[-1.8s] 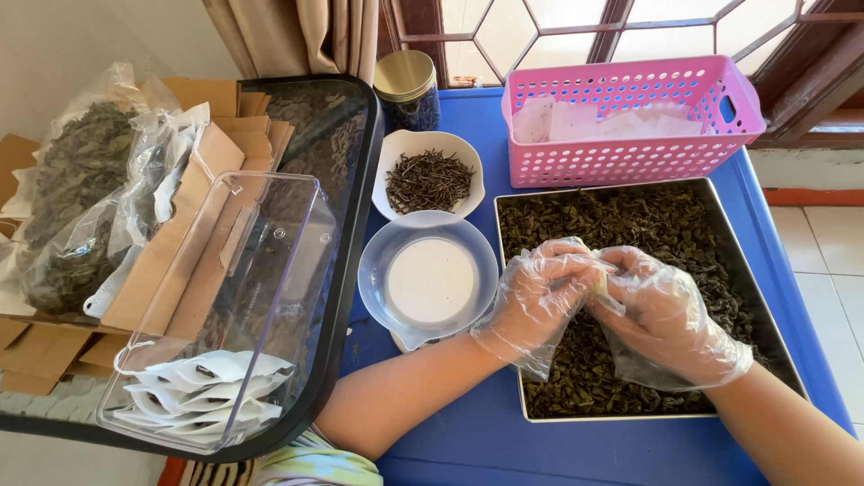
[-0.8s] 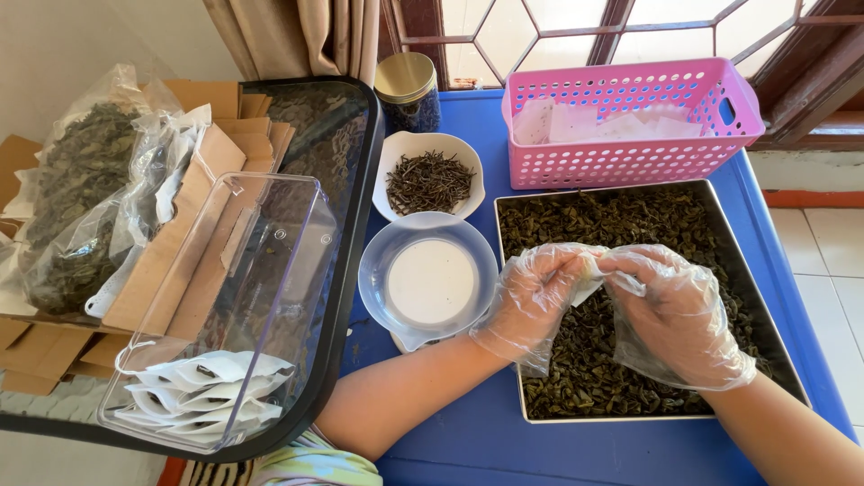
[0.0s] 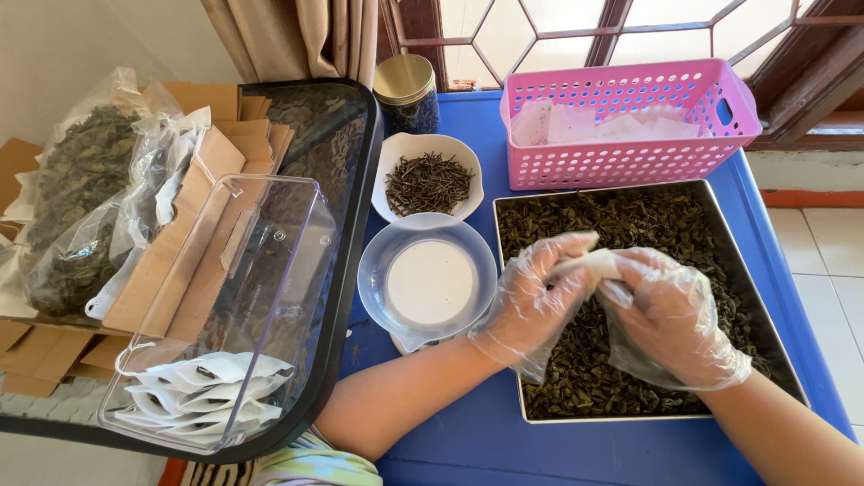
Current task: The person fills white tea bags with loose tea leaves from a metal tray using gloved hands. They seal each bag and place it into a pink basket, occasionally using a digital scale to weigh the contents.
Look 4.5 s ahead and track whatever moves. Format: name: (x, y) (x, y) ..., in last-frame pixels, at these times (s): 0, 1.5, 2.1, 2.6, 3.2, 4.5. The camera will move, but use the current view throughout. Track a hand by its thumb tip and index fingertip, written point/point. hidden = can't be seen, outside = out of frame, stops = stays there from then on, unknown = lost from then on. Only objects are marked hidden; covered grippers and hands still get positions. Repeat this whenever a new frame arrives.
white drawstring tea bag: (589, 267) (573, 273) (570, 275) (581, 285) (585, 291) (582, 295)
left hand: (587, 271)/(591, 244) (604, 280)/(583, 278) (592, 280)/(583, 277) (589, 284)/(575, 298) (604, 293)/(589, 300) (596, 290)/(568, 307)
right hand: (600, 280)/(599, 262) (624, 279)/(608, 233) (611, 268)/(612, 253) (636, 269)/(631, 253) (613, 286)/(612, 273) (595, 298)/(587, 276)

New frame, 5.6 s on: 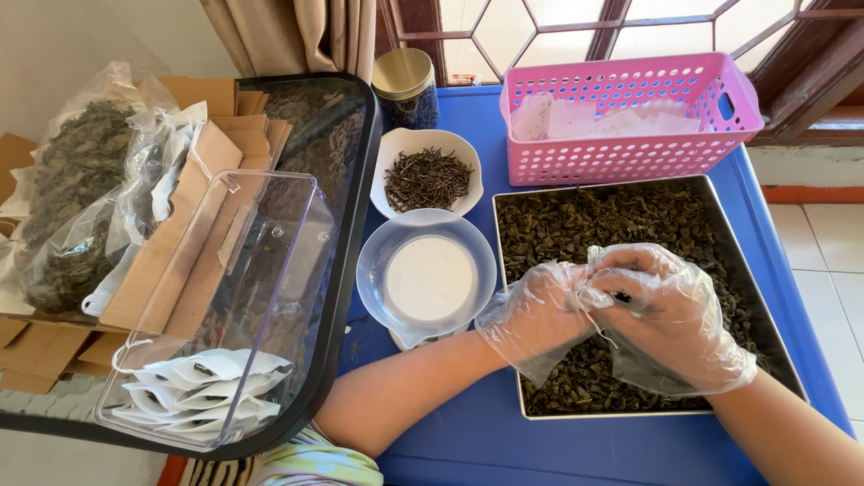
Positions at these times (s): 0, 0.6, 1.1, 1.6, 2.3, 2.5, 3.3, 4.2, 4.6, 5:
white drawstring tea bag: (583, 290) (585, 275) (587, 275) (588, 282) (598, 269) (594, 276) (580, 253) (589, 266) stops
left hand: (595, 301)/(583, 309) (605, 285)/(589, 242) (586, 263)/(585, 265) (589, 270)/(588, 271) (602, 287)/(602, 264) (609, 296)/(608, 272) (591, 267)/(586, 250) (593, 284)/(580, 263) (587, 283)/(578, 255) (590, 284)/(577, 254)
right hand: (583, 302)/(586, 293) (603, 275)/(603, 273) (601, 273)/(607, 265) (592, 294)/(590, 280) (624, 278)/(630, 262) (615, 281)/(618, 269) (594, 330)/(595, 314) (644, 257)/(635, 245) (624, 240)/(616, 230) (618, 251)/(618, 238)

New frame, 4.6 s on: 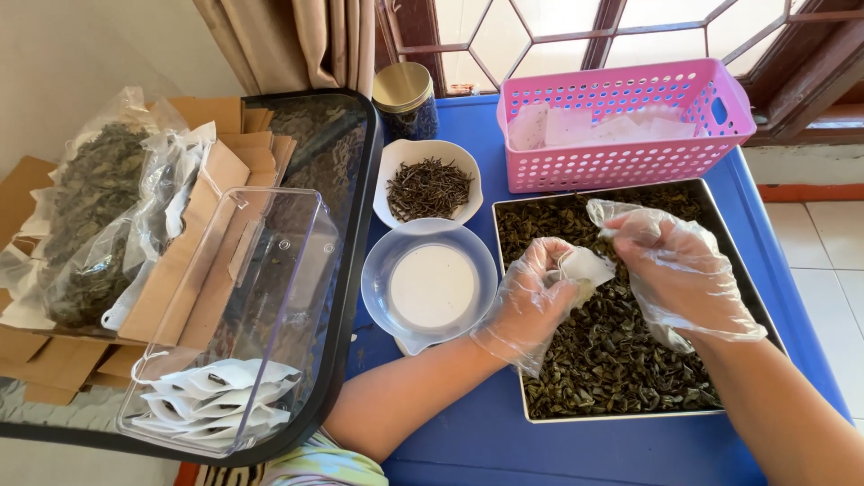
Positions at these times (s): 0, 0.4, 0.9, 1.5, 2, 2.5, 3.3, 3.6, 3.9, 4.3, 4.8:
white drawstring tea bag: (583, 269) (580, 269) (582, 271) (575, 263) (568, 271) (589, 261) (579, 268) (578, 276) (582, 265) (587, 247) (590, 246)
left hand: (584, 285)/(575, 258) (587, 286)/(574, 257) (581, 283)/(581, 265) (590, 269)/(581, 261) (567, 261)/(573, 256) (574, 258)/(576, 248) (573, 259)/(576, 264) (574, 259)/(578, 267) (576, 248)/(576, 260) (579, 266)/(575, 242) (586, 273)/(579, 254)
right hand: (619, 242)/(611, 233) (614, 254)/(613, 241) (611, 264)/(625, 241) (606, 285)/(593, 257) (589, 297)/(579, 270) (630, 248)/(615, 239) (591, 280)/(585, 267) (579, 295)/(570, 288) (586, 278)/(584, 283) (602, 256)/(594, 246) (628, 246)/(641, 230)

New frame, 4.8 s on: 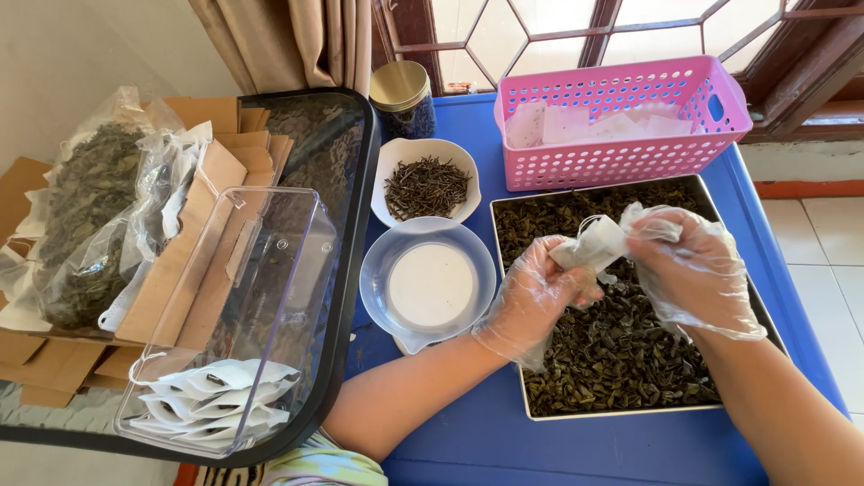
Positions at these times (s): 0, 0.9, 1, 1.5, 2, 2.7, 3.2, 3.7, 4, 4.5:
right hand: (629, 245)/(640, 229) (634, 250)/(647, 229) (632, 247)/(644, 233) (631, 248)/(642, 237) (644, 249)/(653, 239) (630, 247)/(638, 233) (627, 245)/(633, 243) (619, 253)/(614, 248) (624, 257)/(636, 242) (615, 256)/(611, 249)

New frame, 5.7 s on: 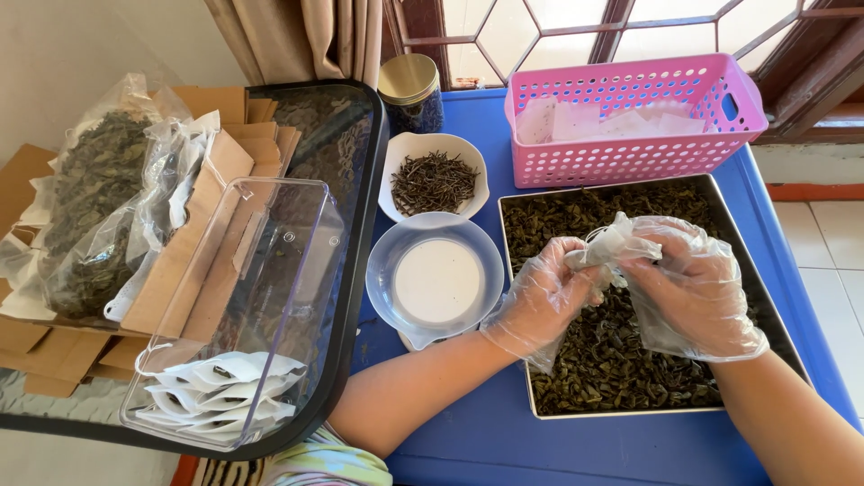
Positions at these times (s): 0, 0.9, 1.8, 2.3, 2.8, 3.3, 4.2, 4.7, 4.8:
white drawstring tea bag: (601, 247) (603, 252) (600, 265) (586, 265) (584, 263) (582, 265) (406, 279) stops
left hand: (598, 272)/(594, 257) (595, 266)/(592, 259) (587, 262)/(601, 272) (579, 259)/(595, 250) (575, 262)/(586, 270) (569, 251)/(576, 258) (639, 415)/(682, 405) (609, 342)/(603, 351) (608, 359)/(601, 373)
right hand: (626, 260)/(626, 243) (640, 253)/(642, 250) (620, 273)/(615, 249) (589, 295)/(596, 284) (591, 298)/(591, 294) (598, 282)/(602, 261) (456, 264)/(452, 249) (541, 275)/(537, 256) (544, 284)/(544, 268)

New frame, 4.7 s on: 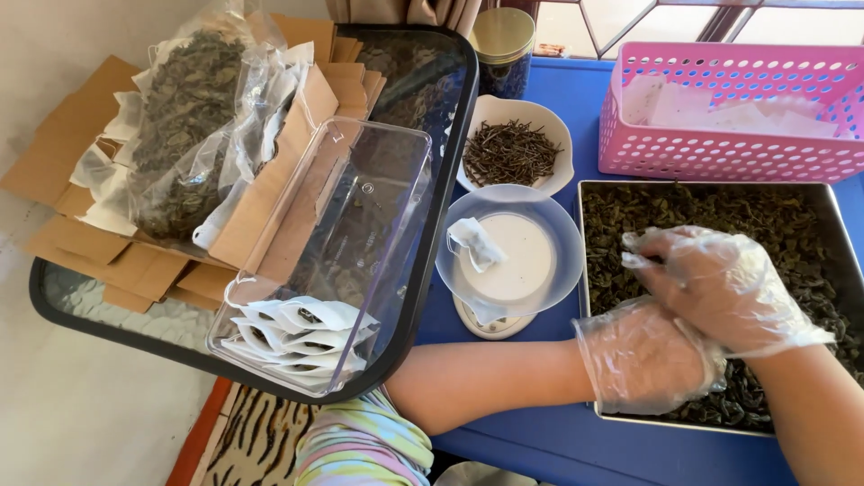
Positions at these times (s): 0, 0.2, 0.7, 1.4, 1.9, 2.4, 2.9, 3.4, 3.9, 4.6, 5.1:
empty white tea bag: hidden hidden hidden hidden hidden hidden (698, 81) (761, 69) (699, 263) (732, 250) (747, 254)
left hand: (693, 346)/(684, 354) (689, 363)/(678, 376) (703, 373)/(692, 377) (693, 366)/(688, 379) (709, 404)/(690, 378) (683, 408)/(706, 389) (681, 407)/(715, 389) (706, 413)/(703, 381) (744, 351)/(699, 345) (746, 288)/(724, 263) (726, 278)/(733, 285)
right hand: (637, 264)/(632, 244) (631, 274)/(631, 257) (631, 278)/(636, 255) (630, 277)/(633, 257) (698, 222)/(687, 197) (681, 74)/(661, 59) (679, 64)/(720, 62) (787, 70)/(799, 25) (762, 308)/(724, 271) (729, 269)/(720, 286) (714, 280)/(723, 294)

